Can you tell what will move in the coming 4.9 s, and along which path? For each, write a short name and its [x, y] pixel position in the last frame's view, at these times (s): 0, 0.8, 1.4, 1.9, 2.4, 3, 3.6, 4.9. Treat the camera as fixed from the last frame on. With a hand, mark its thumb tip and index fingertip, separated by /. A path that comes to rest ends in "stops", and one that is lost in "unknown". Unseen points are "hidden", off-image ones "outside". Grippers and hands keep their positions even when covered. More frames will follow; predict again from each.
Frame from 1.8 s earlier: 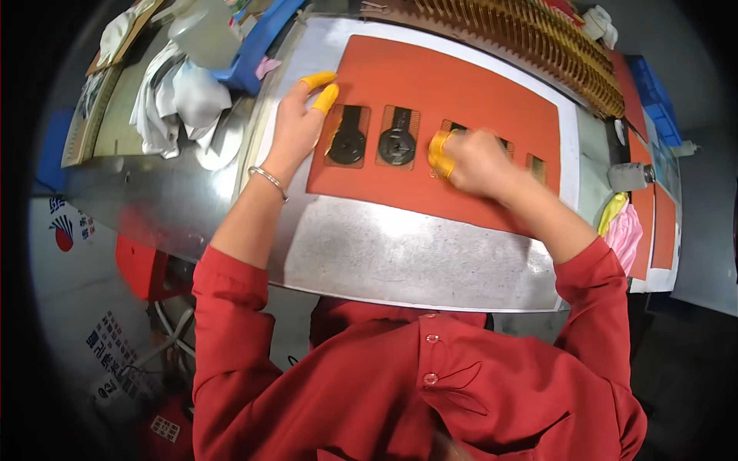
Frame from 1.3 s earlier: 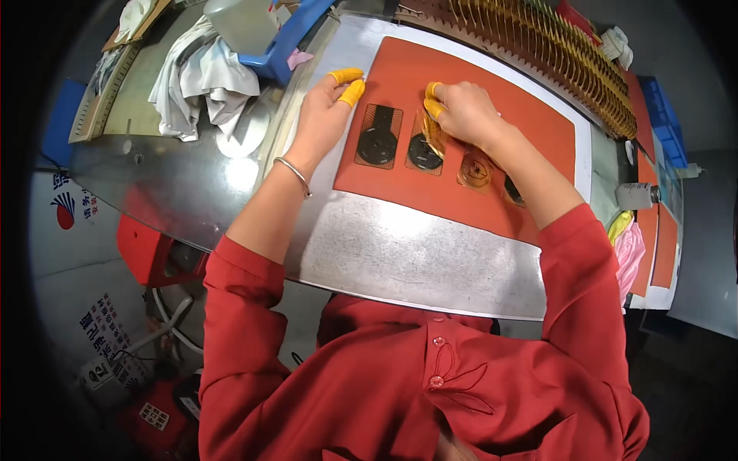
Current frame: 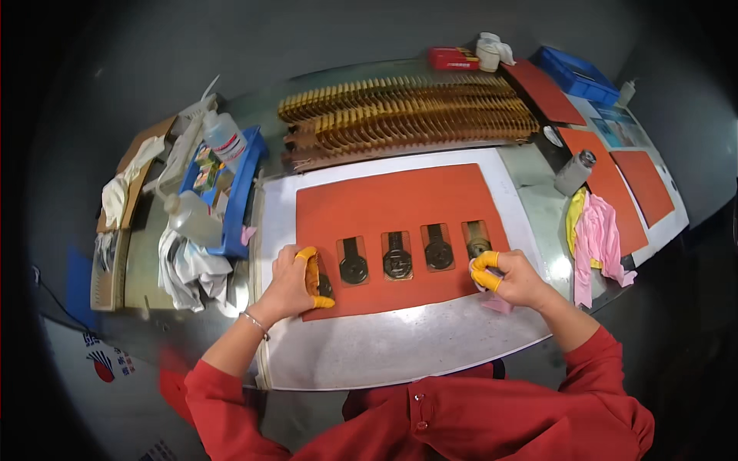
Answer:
glass plate with black coil pattern: [321, 280] [304, 143] hidden hidden hidden hidden hidden hidden
glass plate with black coil pattern: [353, 260] [353, 260] [353, 260] [352, 267] [292, 146] hidden hidden hidden
glass plate with black coil pattern: [397, 256] [397, 256] [397, 256] [397, 256] [397, 256] [397, 256] [395, 265] [357, 262]
round grey pad with pink cloth: [490, 293] [521, 258] [519, 263] [520, 261] [520, 258] [521, 260] [524, 262] [444, 253]
left hand: [326, 307]/[311, 252] [306, 160]/[303, 112] [315, 156]/[311, 109] [358, 293]/[342, 237] [297, 171]/[285, 126] [304, 159]/[311, 113] [397, 289]/[388, 232] [323, 267]/[323, 241]
right hand: [472, 276]/[470, 273] [508, 219]/[507, 217] [504, 218]/[502, 218] [504, 217]/[502, 218] [508, 217]/[507, 216] [508, 219]/[506, 218] [508, 215]/[506, 213] [423, 243]/[423, 240]

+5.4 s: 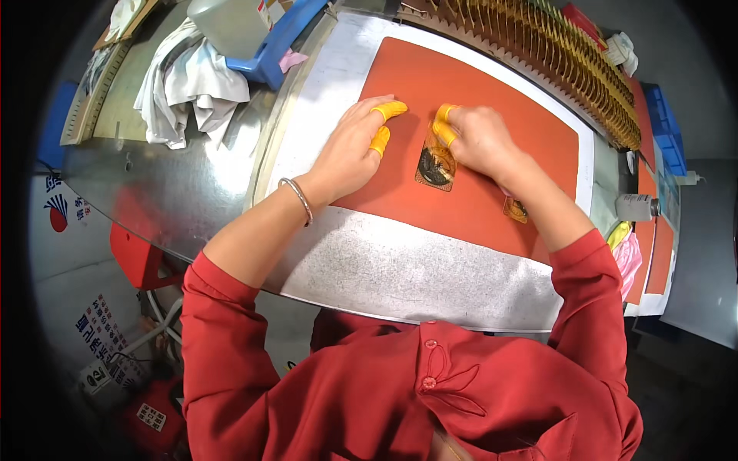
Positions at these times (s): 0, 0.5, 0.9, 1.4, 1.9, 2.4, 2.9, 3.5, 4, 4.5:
glass plate with black coil pattern: [437, 159] [439, 156] [427, 170] outside hidden hidden hidden hidden hidden hidden
glass plate with black coil pattern: [515, 207] [515, 207] [515, 207] [515, 207] [515, 207] [515, 207] [512, 202] outside hidden hidden
round grey pad with pink cloth: [561, 245] [585, 286] [570, 250] stops
left hand: [379, 130]/[400, 108] [423, 194]/[445, 124] [422, 197]/[430, 135] outside [423, 5]/outside [492, 147]/[518, 79] [500, 221]/[517, 165] [402, 8]/outside [460, 45]/outside [524, 236]/[549, 183]
right hand: [439, 141]/[442, 137] [584, 239]/[581, 239] [591, 205]/[589, 203] [588, 209]/[586, 207] [590, 212]/[588, 209] [591, 208]/[588, 205] [588, 210]/[585, 208] [590, 211]/[589, 209] [589, 204]/[584, 203] [588, 207]/[582, 208]

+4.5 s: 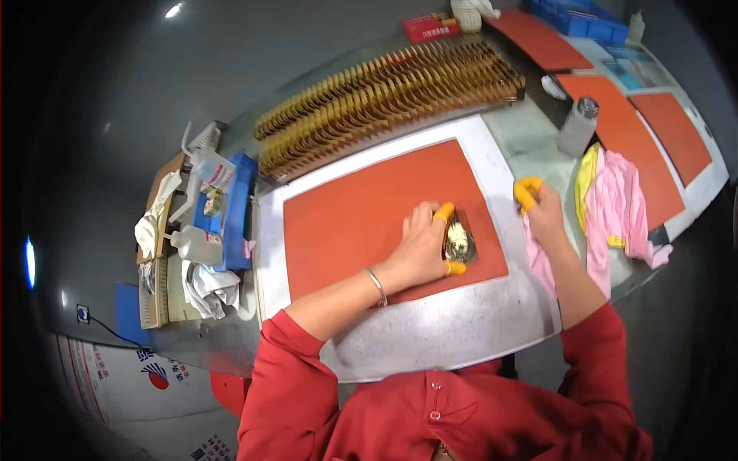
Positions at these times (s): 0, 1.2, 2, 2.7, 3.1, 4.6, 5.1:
round grey pad with pink cloth: [534, 244] [550, 239] [551, 226] [537, 228] [533, 226] [531, 239] [533, 235]
left hand: [461, 266]/[449, 207] [270, 174]/[263, 130] [374, 78]/[368, 51] [458, 56]/[446, 35] [472, 57]/[459, 33] [465, 50]/[461, 30] [458, 72]/[441, 26]
right hand: [516, 186]/[515, 191] [546, 180]/[543, 177] [522, 176]/[519, 182] [511, 201]/[509, 201] [509, 204]/[506, 202] [496, 193]/[500, 197] [505, 191]/[508, 191]

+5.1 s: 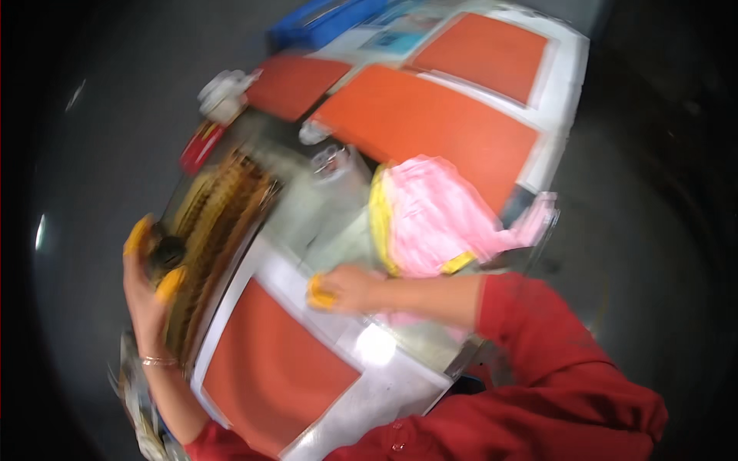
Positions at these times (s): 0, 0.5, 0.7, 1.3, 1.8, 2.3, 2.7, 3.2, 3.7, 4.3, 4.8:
glass plate with black coil pattern: [168, 249] [305, 378] [307, 369] [301, 366] stops
round grey pad with pink cloth: [375, 311] [388, 306] [392, 300] [355, 301] [397, 291] [381, 318] [333, 411] [315, 445] [307, 448] [324, 420] [321, 415]
left hand: [186, 262]/[153, 217] [308, 390]/[282, 351] [302, 378]/[281, 335] [274, 421]/[242, 373] [271, 440]/[231, 408] [277, 444]/[233, 423] [277, 437]/[246, 419] [307, 449]/[280, 438] [287, 449]/[243, 443] [274, 442]/[237, 421] [263, 451]/[235, 434]
right hand: [317, 299]/[324, 291] [325, 288]/[327, 286] [323, 277]/[325, 277] [301, 293]/[306, 290] [333, 264]/[331, 260] [323, 290]/[319, 287] [293, 388]/[305, 400] [286, 435]/[280, 433] [277, 433]/[273, 434] [297, 402]/[290, 403] [293, 398]/[285, 398]

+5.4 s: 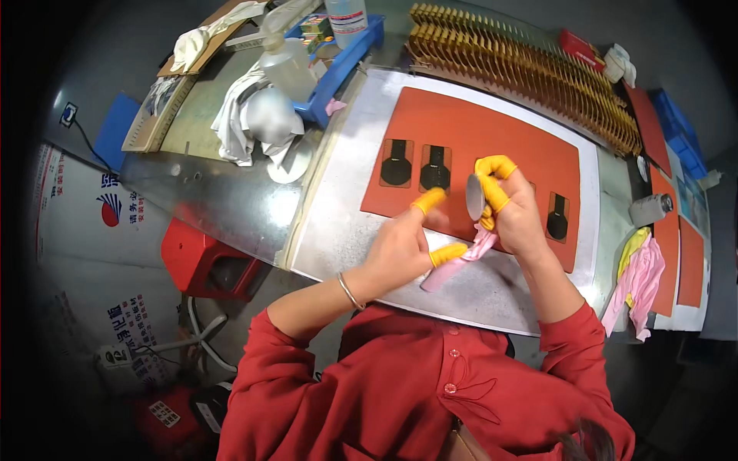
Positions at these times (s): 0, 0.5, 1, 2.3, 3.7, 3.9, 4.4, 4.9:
round grey pad with pink cloth: [476, 226] [374, 169] [352, 38] [447, 107] [484, 193] [483, 191] [485, 207] hidden
left hand: [458, 253]/[443, 208] [373, 156]/[346, 121] [312, 84]/[278, 70] [333, 120]/[321, 99] [359, 135]/[358, 118] [360, 134]/[360, 119] [357, 134]/[354, 125] [358, 135]/[356, 125]
right hand: [477, 182]/[471, 178] [354, 125]/[349, 125] [345, 7]/[337, 2] [410, 67]/[407, 76] [407, 162]/[410, 159] [410, 163]/[413, 161] [409, 190]/[408, 183] [417, 142]/[410, 138]

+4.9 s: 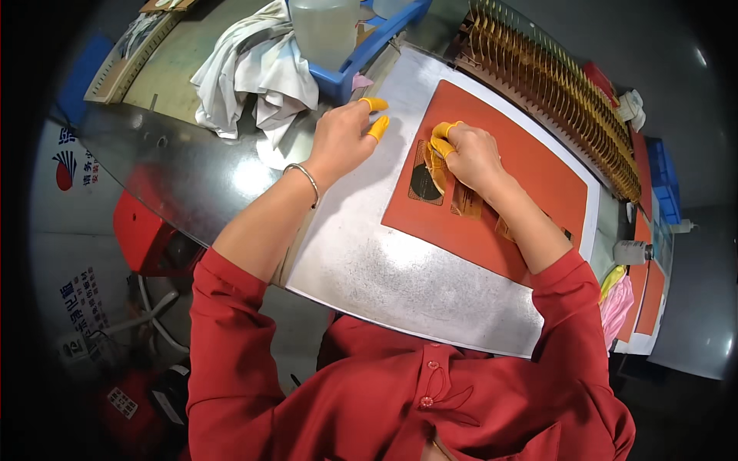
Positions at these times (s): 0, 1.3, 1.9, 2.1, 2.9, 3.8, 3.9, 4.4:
round grey pad with pink cloth: hidden [510, 216] [538, 222] [498, 193] [532, 243] [539, 238] stops
left hand: [383, 123]/[380, 110] [382, 124]/[381, 111] [378, 125]/[375, 115] [379, 126]/[373, 117] [375, 124]/[364, 122] [376, 123]/[375, 112] stops
right hand: [445, 146]/[436, 139] [434, 190]/[433, 184] [462, 199]/[464, 195] [480, 197]/[483, 192] [467, 197]/[471, 190] [476, 180]/[476, 172] [474, 176]/[474, 170] [475, 200]/[475, 194]

